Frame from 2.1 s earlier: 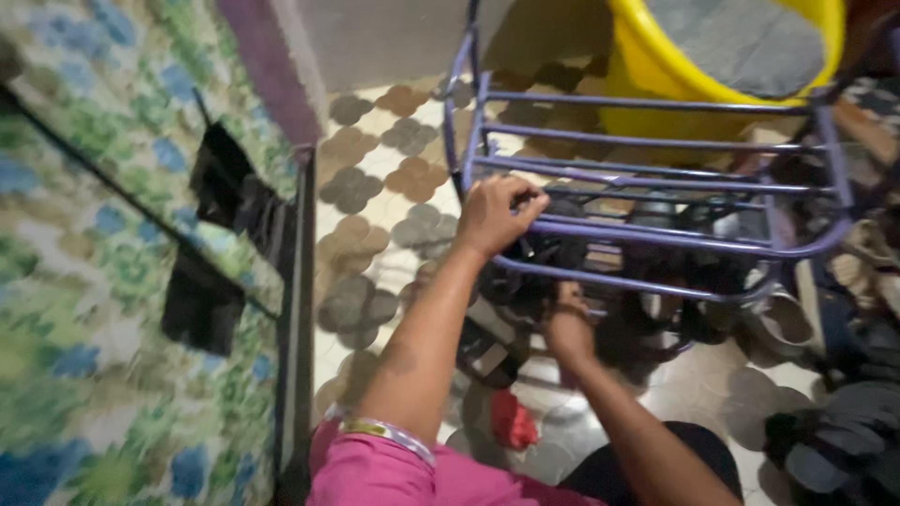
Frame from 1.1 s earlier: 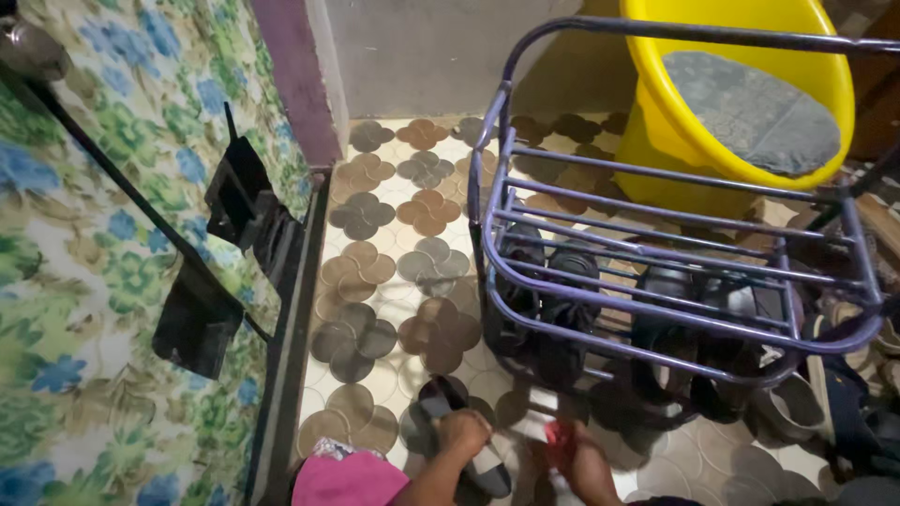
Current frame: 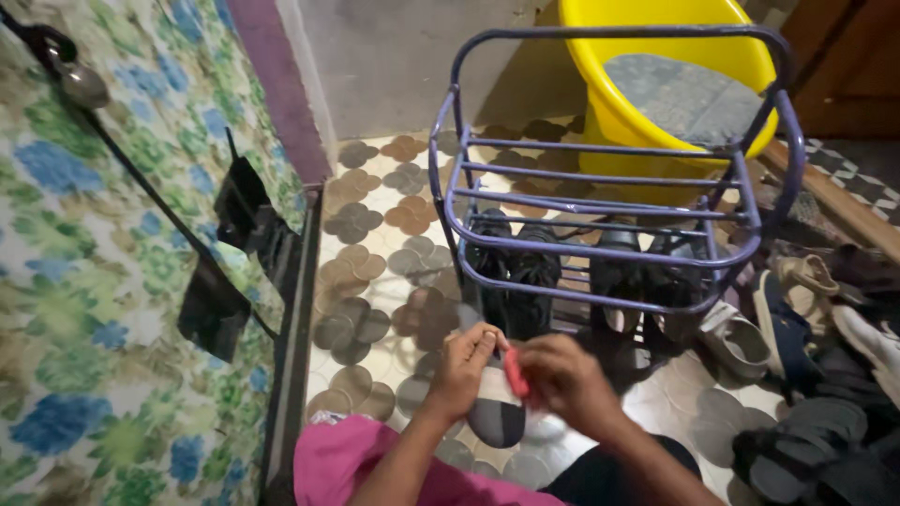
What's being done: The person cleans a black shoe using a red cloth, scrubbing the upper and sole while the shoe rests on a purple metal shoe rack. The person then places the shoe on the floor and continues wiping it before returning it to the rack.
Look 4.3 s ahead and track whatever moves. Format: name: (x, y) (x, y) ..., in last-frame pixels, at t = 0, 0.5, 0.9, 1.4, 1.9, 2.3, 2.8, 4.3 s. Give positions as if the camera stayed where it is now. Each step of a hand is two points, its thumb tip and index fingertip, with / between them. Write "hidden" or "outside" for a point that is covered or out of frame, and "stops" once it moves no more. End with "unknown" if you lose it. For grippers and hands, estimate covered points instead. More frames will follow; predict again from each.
red cloth: (515, 374) (511, 326) (496, 311) (551, 286) (533, 291) (496, 317) (540, 276) (507, 347)
black slipper with beige stripe: (492, 394) (493, 377) (451, 350) (485, 325) (475, 372) (448, 368) (484, 361) (475, 321)
left hand: (491, 334)/(500, 348) (475, 316)/(492, 329) (412, 297)/(433, 298) (443, 302)/(451, 296) (516, 349)/(505, 338) (523, 368)/(534, 355) (516, 328)/(501, 312) (456, 321)/(457, 315)
right hand: (534, 381)/(520, 359) (528, 337)/(521, 319) (517, 339)/(508, 328) (577, 303)/(577, 278) (536, 314)/(539, 286) (530, 333)/(508, 307) (547, 306)/(543, 278) (528, 367)/(520, 353)

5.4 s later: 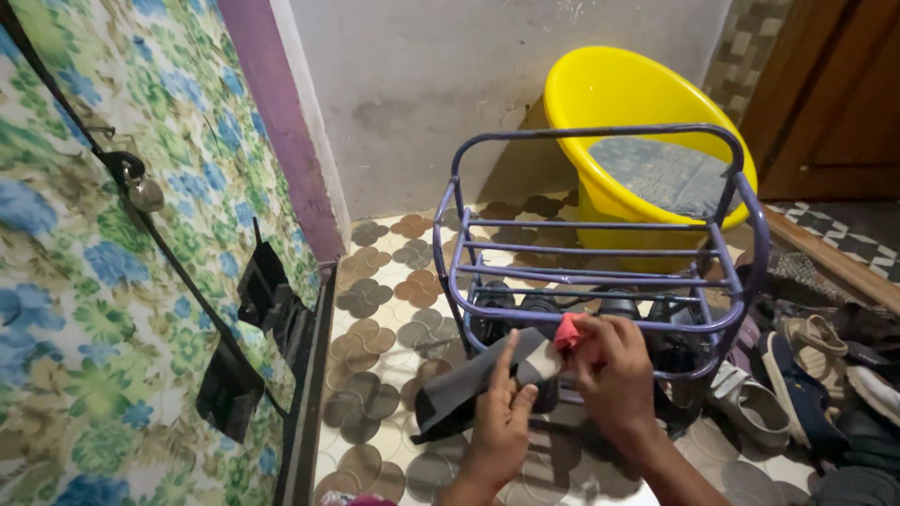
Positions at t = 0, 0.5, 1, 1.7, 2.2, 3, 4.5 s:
red cloth: (570, 335) (570, 360) (520, 400) (548, 377) (566, 471) (593, 412) (554, 430)
black slipper with beige stripe: (485, 382) (517, 386) (488, 442) (505, 435) (535, 385) (534, 378) (534, 399)
left hand: (531, 391)/(510, 337) (519, 443)/(542, 439) (488, 411)/(490, 412) (481, 401)/(479, 399) (490, 353)/(489, 342) (529, 404)/(531, 385) (507, 373)/(534, 373)
right hand: (568, 361)/(569, 330) (579, 362)/(565, 342) (535, 423)/(520, 402) (546, 384)/(537, 361) (528, 449)/(527, 410) (565, 367)/(567, 376) (545, 455)/(540, 443)

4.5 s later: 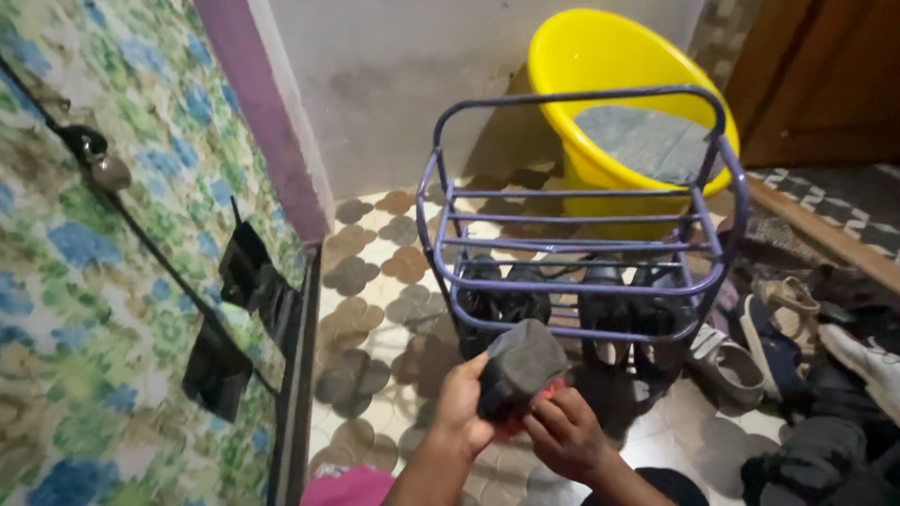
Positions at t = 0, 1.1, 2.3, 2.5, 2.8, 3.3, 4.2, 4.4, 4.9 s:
red cloth: (541, 399) (607, 475) (558, 410) (587, 423) (658, 364) (598, 370) (506, 331) (508, 323) (502, 321)
black slipper with beige stripe: (520, 368) (573, 410) (576, 315) (585, 308) stops
left hand: (494, 344)/(522, 344) (555, 299)/(544, 259) (519, 291)/(509, 280) (515, 291)/(508, 277) (515, 296)/(503, 284) (498, 299)/(476, 298) (403, 357)/(398, 364) (397, 439)/(388, 449) outside
right hand: (532, 423)/(527, 411) (594, 432)/(585, 450) (557, 362)/(573, 361) (588, 381)/(596, 378) (669, 340)/(725, 323) (599, 341)/(614, 312) (499, 309)/(501, 281) (505, 302)/(505, 278) (498, 306)/(494, 276)

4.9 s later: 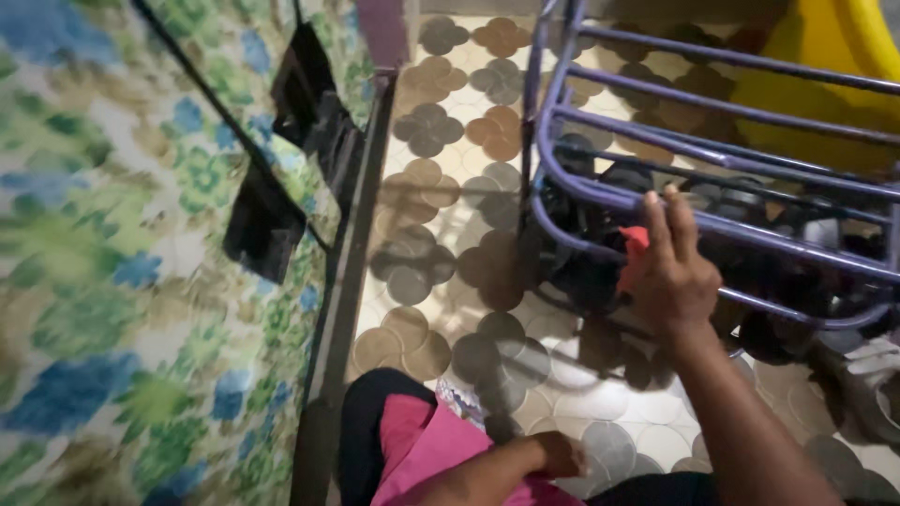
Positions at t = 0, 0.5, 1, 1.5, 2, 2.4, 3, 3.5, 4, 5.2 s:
red cloth: (633, 259) (642, 285) (650, 310) hidden hidden hidden outside outside outside (792, 503)
black slipper with beige stripe: outside outside outside outside outside outside outside outside outside (685, 478)
left hand: (590, 478)/(588, 475) (615, 368)/(608, 321) (633, 233)/(640, 160) (596, 276)/(613, 208) (591, 280)/(598, 198) (721, 331)/(779, 254) outside/(877, 493) outside outside (667, 427)/(662, 425)
right hand: (634, 237)/(650, 198) (682, 237)/(717, 180) (659, 259)/(683, 196) (636, 293)/(648, 229) (747, 337)/(778, 271) (749, 336)/(820, 280) outside/(854, 490) outside outside outside

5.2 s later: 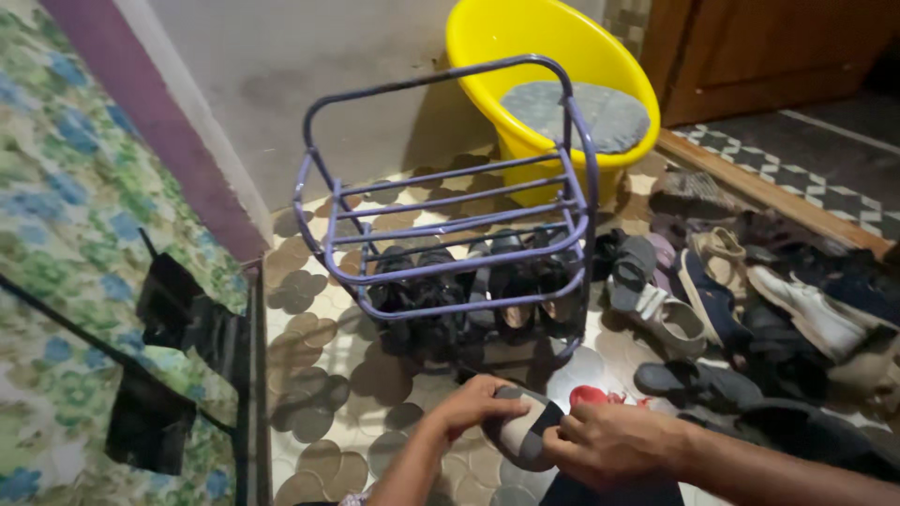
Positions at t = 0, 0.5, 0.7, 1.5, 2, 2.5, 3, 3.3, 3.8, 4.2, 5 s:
red cloth: (591, 399) (468, 351) (484, 346) (392, 433) (493, 363) (480, 344) (450, 319) (455, 351) (425, 469) (460, 431) (521, 364)
black slipper with beige stripe: (523, 426) (408, 423) (410, 426) (475, 405) (433, 407) (385, 417) (395, 387) (376, 359) (371, 345) (418, 350) (397, 392)
left hand: (525, 406)/(528, 409) (487, 390)/(492, 365) (485, 392)/(491, 364) (502, 415)/(489, 386) (488, 415)/(511, 397) (452, 373)/(476, 354) (426, 349)/(462, 323) (347, 322)/(408, 298) (340, 307)/(414, 271) (499, 376)/(504, 363) (474, 383)/(471, 384)
right hand: (565, 454)/(562, 439) (478, 362)/(481, 339) (486, 356)/(486, 339) (415, 453)/(400, 447) (517, 375)/(501, 367) (486, 378)/(474, 349) (453, 362)/(449, 342) (469, 374)/(460, 349) (444, 470)/(436, 461) (477, 352)/(486, 303) (506, 337)/(505, 322)

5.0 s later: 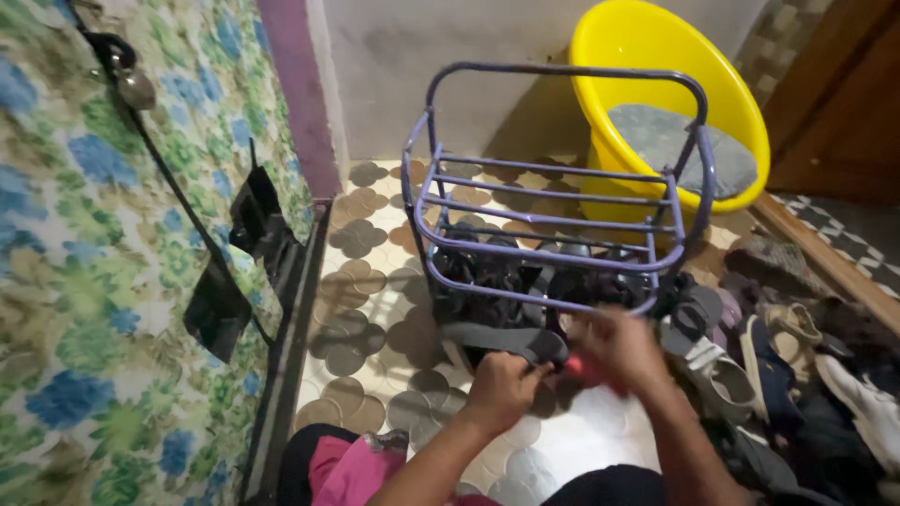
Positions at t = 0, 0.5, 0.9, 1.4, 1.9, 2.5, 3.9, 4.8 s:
red cloth: (588, 370) (518, 367) (559, 362) (527, 380) (521, 312) (537, 347) hidden (531, 461)
black slipper with beige stripe: (588, 276) (588, 276) (588, 276) (588, 276) (588, 276) (588, 276) (560, 281) (460, 393)
black slipper with beige stripe: (503, 346) (493, 348) (500, 334) (515, 357) (516, 361) (522, 376) (539, 434) (541, 405)
left hand: (542, 371)/(536, 371) (550, 395)/(559, 384) (510, 341)/(505, 358) (489, 314)/(501, 328) (495, 322)/(518, 323) (507, 320)/(530, 329) (546, 354)/(528, 339) (451, 392)/(455, 404)
right hand: (582, 339)/(583, 325) (525, 364)/(516, 353) (561, 369)/(561, 349) (538, 399)/(536, 377) (538, 340)/(528, 318) (543, 365)/(547, 355) (529, 469)/(534, 469) (541, 416)/(530, 421)

